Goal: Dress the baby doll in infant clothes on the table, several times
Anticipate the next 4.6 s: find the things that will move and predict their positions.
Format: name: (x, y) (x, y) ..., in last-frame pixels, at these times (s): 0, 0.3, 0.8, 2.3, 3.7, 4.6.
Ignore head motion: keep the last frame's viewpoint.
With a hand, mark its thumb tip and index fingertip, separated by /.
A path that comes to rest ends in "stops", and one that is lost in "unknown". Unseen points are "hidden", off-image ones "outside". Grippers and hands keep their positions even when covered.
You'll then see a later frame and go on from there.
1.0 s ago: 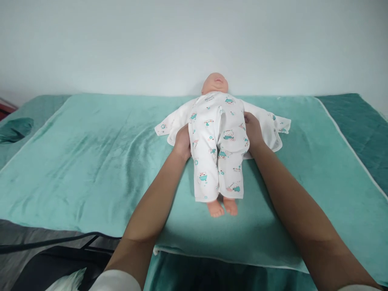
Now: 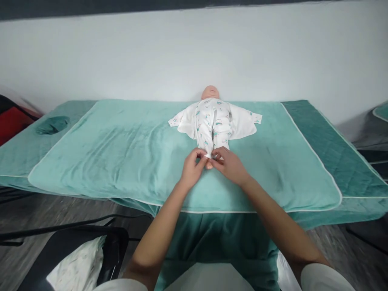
white printed baby shirt: (213, 112) (213, 112) (213, 112) (213, 112) (212, 118) (211, 121)
white printed baby pants: (213, 133) (209, 141) (210, 138) (216, 139) (212, 145) (212, 145)
left hand: (206, 157)/(206, 157) (200, 166)/(200, 167) (219, 161)/(221, 157) (205, 140)/(206, 134) (180, 131)/(178, 135) (217, 123)/(217, 126)
right hand: (211, 160)/(211, 157) (210, 166)/(211, 168) (226, 161)/(225, 160) (225, 139)/(223, 139) (233, 113)/(235, 112) (218, 105)/(216, 103)

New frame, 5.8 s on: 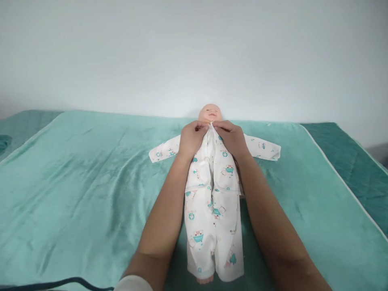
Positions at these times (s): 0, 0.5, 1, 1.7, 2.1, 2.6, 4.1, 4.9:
left hand: (207, 127)/(209, 128) (212, 126)/(213, 126) (215, 128)/(214, 124) (212, 132)/(214, 123) (211, 134)/(215, 124) (210, 133)/(216, 126) (208, 137)/(210, 139) (217, 142)/(214, 143)
right hand: (217, 128)/(212, 126) (215, 129)/(213, 126) (213, 133)/(213, 129) (212, 135)/(215, 130) (214, 136)/(215, 129) (217, 132)/(217, 134) (213, 148)/(219, 148) (219, 144)/(219, 148)

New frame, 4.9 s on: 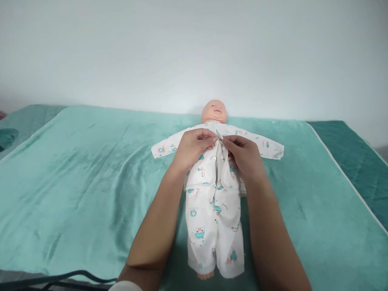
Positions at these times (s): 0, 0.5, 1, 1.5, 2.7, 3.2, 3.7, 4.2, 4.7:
left hand: (220, 138)/(217, 139) (220, 140)/(215, 138) (218, 145)/(218, 136) (217, 147)/(215, 137) (218, 160)/(213, 162) (219, 159)/(214, 159) (219, 162)/(212, 159) (216, 166)/(214, 162) (209, 166)/(214, 159)
right hand: (223, 140)/(222, 144) (213, 147)/(216, 142) (214, 151)/(215, 141) (212, 154)/(214, 138) (222, 163)/(226, 170) (215, 156)/(220, 165) (213, 153)/(220, 164) stops

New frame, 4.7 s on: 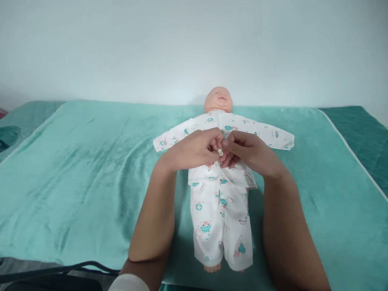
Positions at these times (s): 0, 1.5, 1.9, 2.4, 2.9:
left hand: (214, 157)/(219, 150) (163, 149)/(154, 138) (158, 150)/(161, 142) (151, 147)/(155, 144) (143, 183)/(145, 173)
right hand: (220, 141)/(228, 153) (267, 149)/(276, 134) (280, 151)/(284, 141) (279, 152)/(285, 141) (259, 190)/(259, 179)

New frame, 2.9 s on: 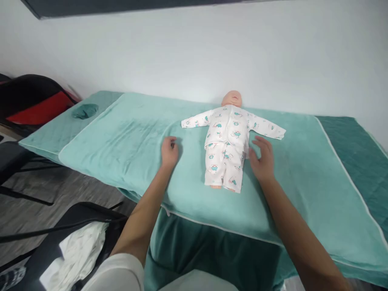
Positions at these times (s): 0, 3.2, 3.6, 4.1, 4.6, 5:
crumpled cream baby garment: (78, 255) (294, 178) (298, 177) stops
left hand: (173, 146)/(176, 140) (206, 156)/(209, 151) (220, 116)/(224, 111) (227, 111)/(230, 107) stops
right hand: (249, 153)/(250, 145) (302, 169)/(308, 158) (263, 140)/(267, 130) (235, 114)/(233, 110) (233, 113)/(231, 110) (234, 115)/(231, 105)

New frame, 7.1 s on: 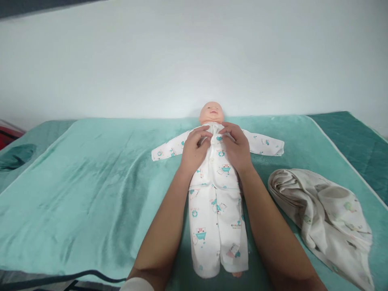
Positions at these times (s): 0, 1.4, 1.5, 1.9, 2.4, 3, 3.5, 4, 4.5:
left hand: (208, 140)/(214, 138) (208, 146)/(213, 140) (207, 147)/(212, 140) (205, 148)/(214, 148) (207, 146)/(212, 141) (208, 146)/(212, 142) (212, 144)/(215, 144) (212, 150)/(219, 147) (212, 162)/(210, 162)
right hand: (225, 138)/(219, 135) (219, 151)/(210, 145) (218, 152)/(209, 145) (215, 154)/(209, 145) (216, 153)/(211, 144) (217, 152)/(208, 146) (218, 153)/(217, 138) (219, 153)/(217, 140) (215, 158)/(215, 160)

